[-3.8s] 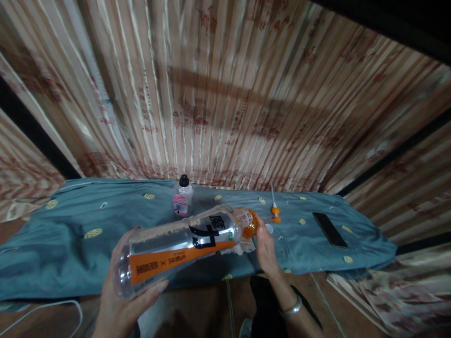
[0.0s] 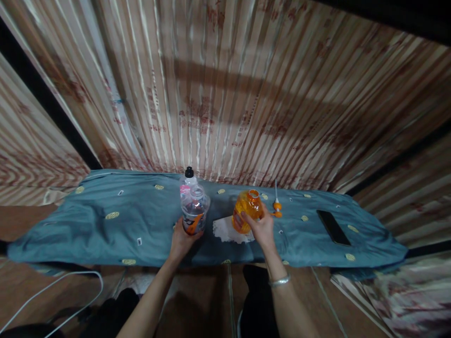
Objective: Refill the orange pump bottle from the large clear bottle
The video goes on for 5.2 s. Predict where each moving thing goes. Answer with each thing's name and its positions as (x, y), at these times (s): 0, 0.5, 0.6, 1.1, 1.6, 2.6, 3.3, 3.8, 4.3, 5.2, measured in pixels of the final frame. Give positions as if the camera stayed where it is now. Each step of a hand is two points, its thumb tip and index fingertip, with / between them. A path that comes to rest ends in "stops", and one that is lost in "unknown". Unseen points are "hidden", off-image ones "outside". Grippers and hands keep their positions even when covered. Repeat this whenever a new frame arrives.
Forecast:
orange soap bottle: (247, 211) (247, 210) (247, 210) (246, 212) (243, 210) hidden (233, 213) (234, 211) (230, 217) (236, 213)
white paper tissue: (230, 231) (230, 231) (230, 231) (230, 231) (230, 231) (251, 217) (247, 227) (239, 188) (233, 196) (252, 218)
right hand: (240, 211)/(248, 200) (242, 209)/(249, 198) (242, 209)/(250, 198) (245, 211)/(245, 201) (244, 211)/(239, 195) (251, 215)/(253, 219) (246, 233)/(245, 222) (248, 200)/(246, 188) (234, 211)/(223, 202) (245, 203)/(236, 207)

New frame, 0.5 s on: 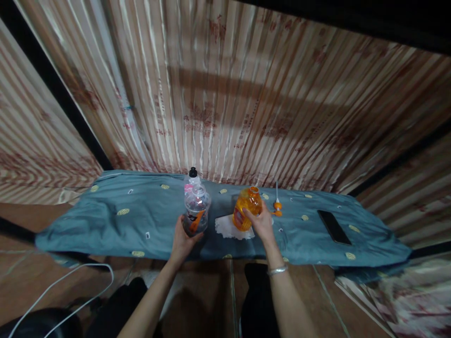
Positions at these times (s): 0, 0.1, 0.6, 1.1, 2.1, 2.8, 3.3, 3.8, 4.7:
orange soap bottle: (247, 208) (248, 208) (246, 209) (244, 208) hidden (235, 212) (235, 210) (232, 216) (237, 211)
white paper tissue: (231, 228) (231, 228) (231, 228) (231, 228) (251, 215) (247, 225) (239, 187) (233, 194) (252, 215)
right hand: (243, 207)/(250, 197) (243, 207)/(250, 197) (245, 208)/(245, 200) (244, 208)/(240, 194) (252, 213)/(254, 217) (247, 231)/(246, 221) (248, 198)/(247, 187) (235, 209)/(224, 200) (246, 202)/(238, 206)

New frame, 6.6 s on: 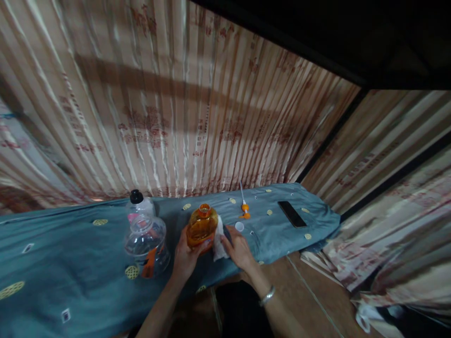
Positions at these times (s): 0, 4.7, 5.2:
orange pump head with tube: (245, 208) (213, 202) (214, 203)
right hand: (223, 232)/(224, 226) (198, 218)/(202, 206) (199, 217)/(201, 211)

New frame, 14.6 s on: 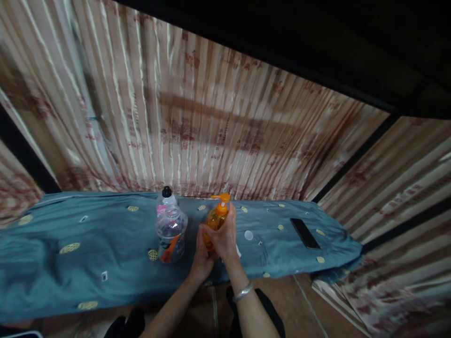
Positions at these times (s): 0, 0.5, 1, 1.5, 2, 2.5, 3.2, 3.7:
orange soap bottle: (215, 227) (216, 225) (215, 222) (248, 207) (260, 207) stops
orange pump head with tube: (223, 202) (228, 190) (226, 190) (260, 180) (272, 184) stops
white paper tissue: (237, 251) (237, 251) (237, 251) (237, 251) (237, 251) (237, 251) (222, 239) (219, 235)
left hand: (218, 249)/(204, 225) (207, 234)/(204, 229) (206, 232)/(204, 227) (225, 249)/(219, 237) (226, 263)/(220, 241) (224, 251)/(222, 244) (212, 262)/(210, 251) (171, 241)/(147, 221)
right hand: (202, 224)/(224, 201) (211, 212)/(224, 200) (208, 214)/(224, 196) (243, 195)/(257, 186) (253, 192)/(267, 189) (255, 191)/(273, 185) (223, 244)/(226, 226) (224, 247)/(219, 238)

